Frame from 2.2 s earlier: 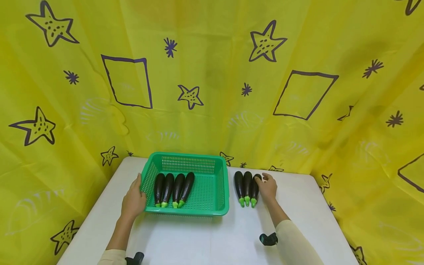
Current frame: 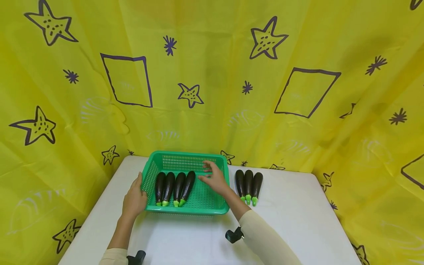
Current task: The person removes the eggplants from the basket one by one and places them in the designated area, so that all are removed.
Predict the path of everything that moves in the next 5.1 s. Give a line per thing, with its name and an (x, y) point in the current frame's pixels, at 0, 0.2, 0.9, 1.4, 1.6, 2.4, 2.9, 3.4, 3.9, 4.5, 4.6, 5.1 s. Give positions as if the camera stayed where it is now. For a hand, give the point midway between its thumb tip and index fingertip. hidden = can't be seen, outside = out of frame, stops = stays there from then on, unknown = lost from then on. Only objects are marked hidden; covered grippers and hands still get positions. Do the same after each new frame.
right hand: (203, 169) (202, 170) (198, 179) (196, 182) (195, 184) (193, 186) (192, 186) (193, 185) (196, 182) (196, 179) stops

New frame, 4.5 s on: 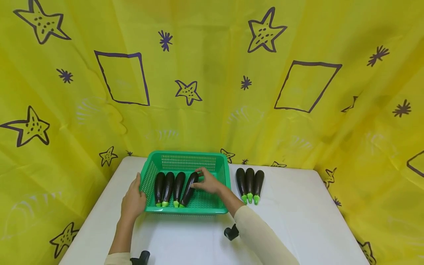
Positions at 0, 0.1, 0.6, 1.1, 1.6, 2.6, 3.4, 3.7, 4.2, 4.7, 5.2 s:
dark purple eggplant with green stem: (189, 188) (190, 188) (190, 188) (191, 188) (194, 187) (196, 183) (210, 171) (218, 169) (235, 170) (246, 177) (259, 180)
right hand: (196, 178) (197, 178) (197, 178) (198, 177) (198, 175) (198, 169) (214, 154) (224, 153) (242, 154) (251, 161) (266, 166)

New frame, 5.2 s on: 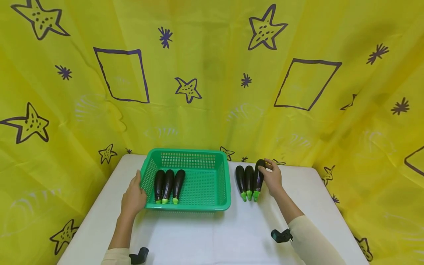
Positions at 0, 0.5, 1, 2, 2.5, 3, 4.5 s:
dark purple eggplant with green stem: (258, 178) (267, 181) stops
right hand: (266, 163) (274, 169) (275, 174) (275, 175) (277, 175) (276, 176) (246, 167)

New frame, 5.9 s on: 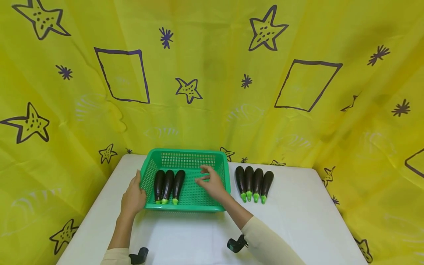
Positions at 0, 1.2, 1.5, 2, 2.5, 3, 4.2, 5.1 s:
dark purple eggplant with green stem: (178, 186) (178, 186) (178, 186) (178, 186) (178, 185) (179, 184) (201, 173) (233, 159)
right hand: (200, 173) (184, 177) (184, 181) (184, 181) (183, 180) (184, 180) (207, 166) (240, 154)

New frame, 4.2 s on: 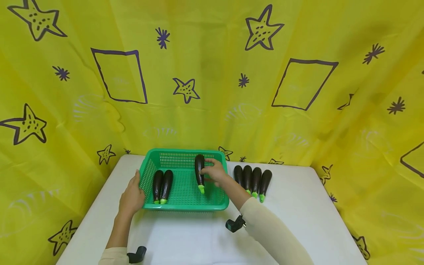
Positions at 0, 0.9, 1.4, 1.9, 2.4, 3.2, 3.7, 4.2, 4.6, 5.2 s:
dark purple eggplant with green stem: (199, 172) (232, 159) (250, 163) (264, 169) (278, 178) (278, 185) stops
right hand: (205, 166) (238, 153) (256, 157) (271, 164) (285, 173) (285, 181) stops

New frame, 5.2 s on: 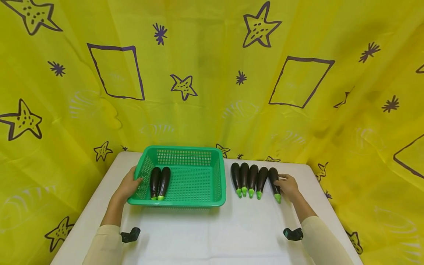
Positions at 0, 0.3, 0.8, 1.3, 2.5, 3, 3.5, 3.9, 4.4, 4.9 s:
right hand: (281, 180) (280, 179) (279, 179) (281, 178) (254, 167) (237, 168) (219, 169) (201, 171) (191, 173) (183, 171)

